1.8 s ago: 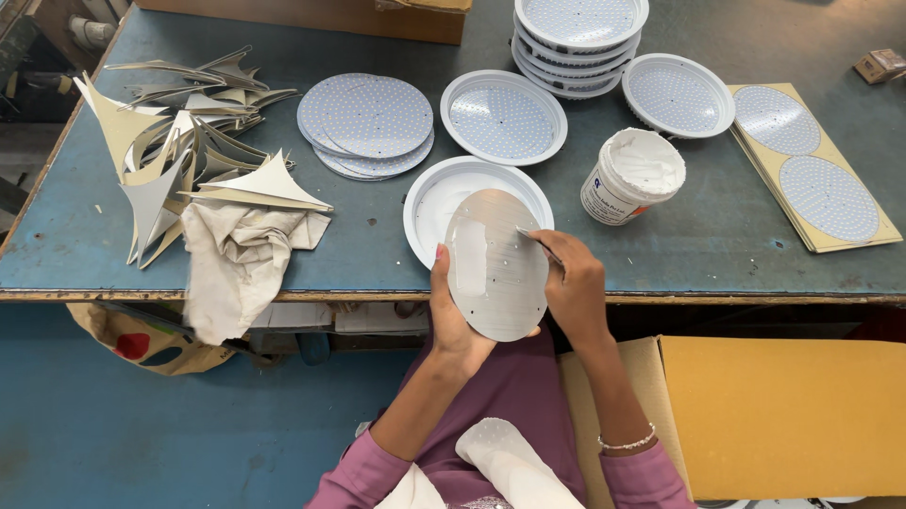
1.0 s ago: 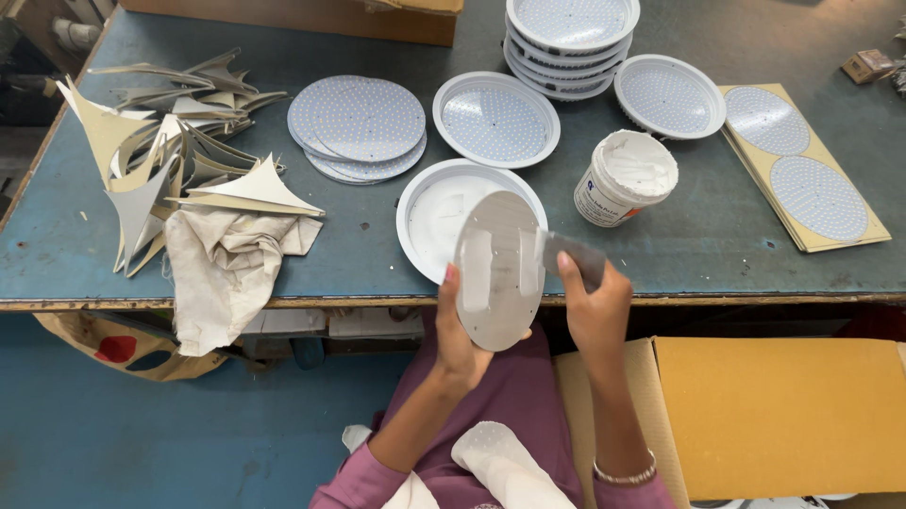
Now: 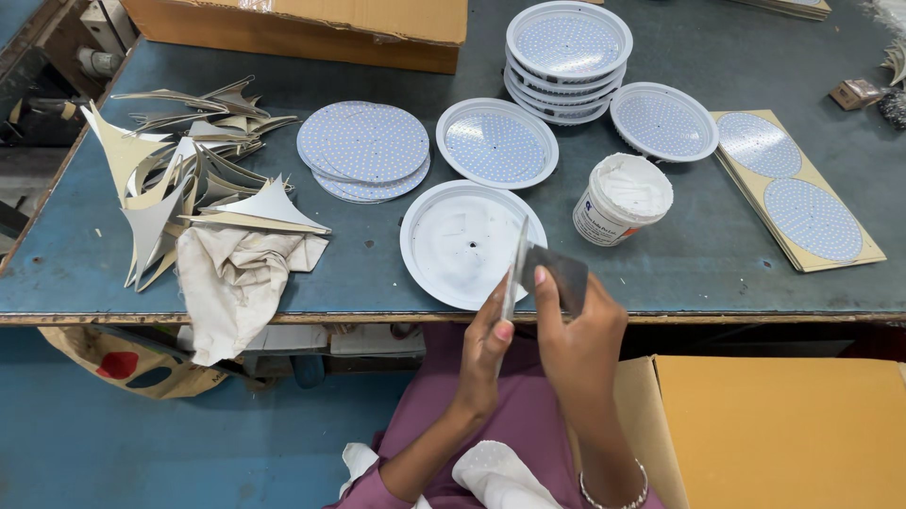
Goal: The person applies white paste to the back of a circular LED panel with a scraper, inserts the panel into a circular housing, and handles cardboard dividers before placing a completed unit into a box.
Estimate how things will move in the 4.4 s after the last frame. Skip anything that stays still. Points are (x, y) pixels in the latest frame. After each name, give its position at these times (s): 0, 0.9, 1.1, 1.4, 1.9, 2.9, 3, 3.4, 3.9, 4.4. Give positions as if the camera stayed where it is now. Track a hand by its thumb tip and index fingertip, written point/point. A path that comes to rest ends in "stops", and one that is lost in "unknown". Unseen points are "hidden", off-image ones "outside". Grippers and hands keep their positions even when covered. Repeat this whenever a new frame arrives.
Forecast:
round LED panel with metal back: (517, 276) (471, 263) (475, 262) (471, 257) (452, 262) (448, 265) (459, 272) (466, 284) (478, 294) (482, 296)
flat metal scraper: (555, 277) (513, 302) (509, 313) (506, 328) (536, 294) (486, 336) (489, 316) (489, 362) (462, 298) (512, 306)
left hand: (501, 321)/(504, 279) (442, 316)/(467, 266) (459, 319)/(472, 257) (473, 323)/(465, 245) (423, 310)/(455, 268) (384, 273)/(442, 241) (393, 276)/(449, 245) (406, 279)/(464, 256) (425, 290)/(476, 272) (423, 287)/(474, 266)
right hand: (541, 274)/(547, 266) (504, 298)/(507, 295) (500, 310)/(499, 304) (493, 329)/(493, 316) (526, 293)/(529, 293) (515, 357)/(484, 323) (512, 332)/(485, 302) (507, 367)/(474, 339) (488, 313)/(458, 283) (514, 309)/(492, 288)

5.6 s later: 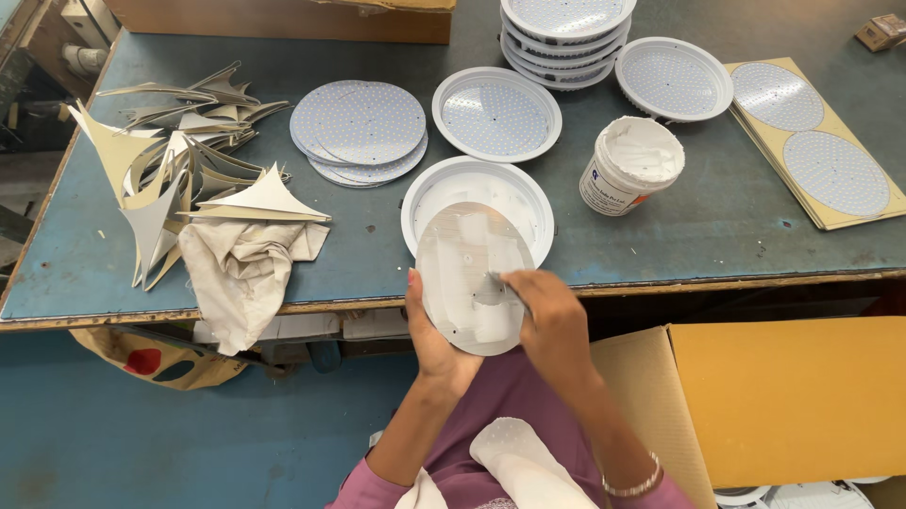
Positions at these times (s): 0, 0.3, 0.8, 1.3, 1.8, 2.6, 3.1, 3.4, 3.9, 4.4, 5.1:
round LED panel with metal back: (474, 277) (476, 273) (470, 261) (475, 240) (476, 255) (465, 259) (481, 275) (481, 267) (474, 274) (472, 274) (458, 264)
flat metal scraper: (500, 290) (520, 334) (517, 284) (518, 302) (554, 206) (521, 241) (508, 232) (449, 287) (475, 248) (496, 263) (511, 278)
left hand: (406, 274)/(461, 246) (402, 267)/(458, 239) (410, 271)/(453, 235) (452, 285)/(485, 248) (423, 287)/(468, 244) (404, 285)/(453, 248) (439, 296)/(488, 280) (424, 288)/(471, 264) (413, 278)/(462, 250) (404, 271)/(456, 243) (377, 257)/(442, 228)
right hand: (531, 304)/(507, 274) (531, 341)/(513, 313) (531, 289)/(521, 269) (509, 303)/(507, 279) (544, 208)/(545, 196) (520, 244)/(524, 232) (491, 234)/(505, 233) (467, 306)/(454, 274) (496, 263)/(474, 236) (508, 270)/(494, 244) (524, 293)/(511, 263)

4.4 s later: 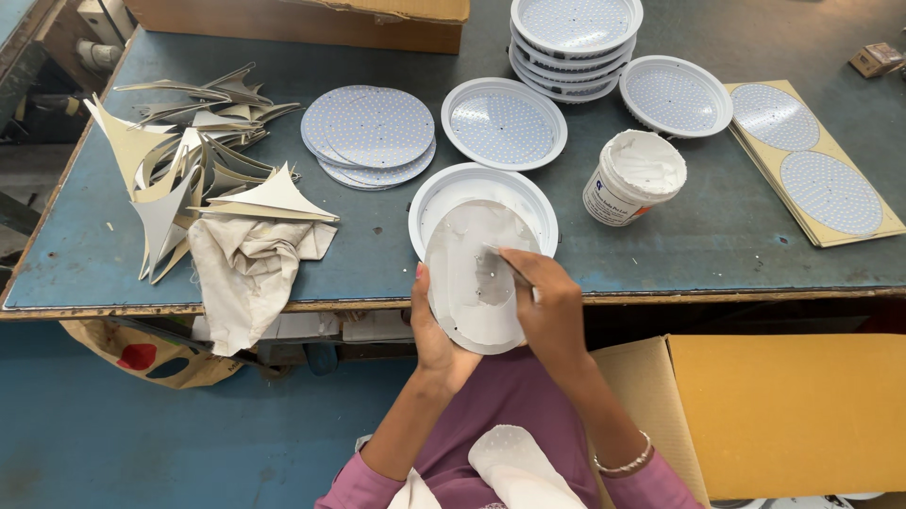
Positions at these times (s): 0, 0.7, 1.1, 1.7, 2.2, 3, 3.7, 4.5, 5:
round LED panel with metal back: (481, 276) (468, 266) (457, 266) (423, 180) (486, 226) (479, 227) (502, 121) (503, 109) (500, 106)
flat metal scraper: (505, 266) (519, 280) (504, 310) (709, 268) (713, 274) (701, 225) stops
white circular housing: (483, 226) (483, 226) (483, 226) (483, 226) (483, 226) (481, 227) (504, 121) (505, 109) (502, 107)
left hand: (416, 269)/(466, 246) (391, 254)/(453, 230) (381, 254)/(439, 231) (348, 169)/(387, 163) (513, 288)/(508, 256) (460, 282)/(450, 269) (500, 166)/(482, 157) (518, 180)/(484, 148) (510, 177)/(479, 149)
right hand: (516, 273)/(504, 247) (531, 296)/(520, 266) (523, 330)/(502, 298) (719, 274)/(710, 262) (720, 280)/(712, 268) (708, 227)/(703, 220) stops

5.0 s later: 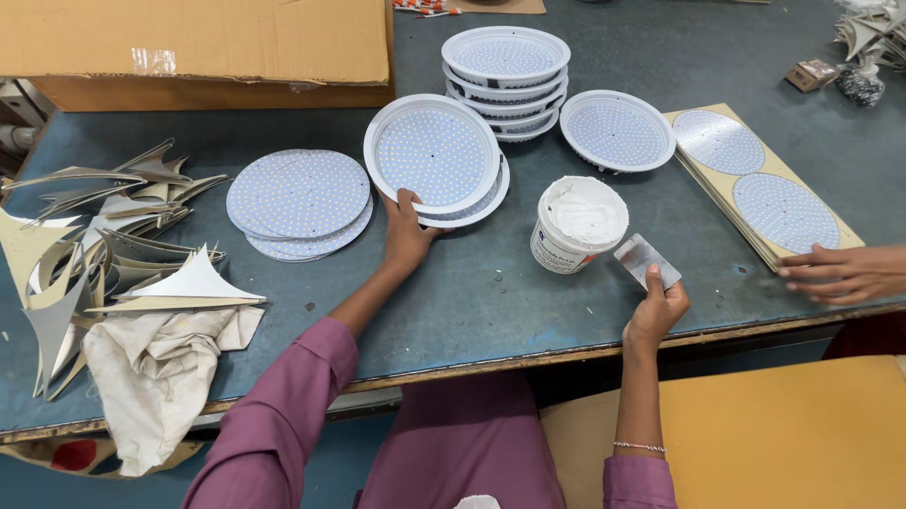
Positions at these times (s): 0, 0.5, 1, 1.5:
left hand: (452, 225)/(415, 200) (444, 222)/(408, 191) (443, 221)/(408, 190) (465, 198)/(447, 179)

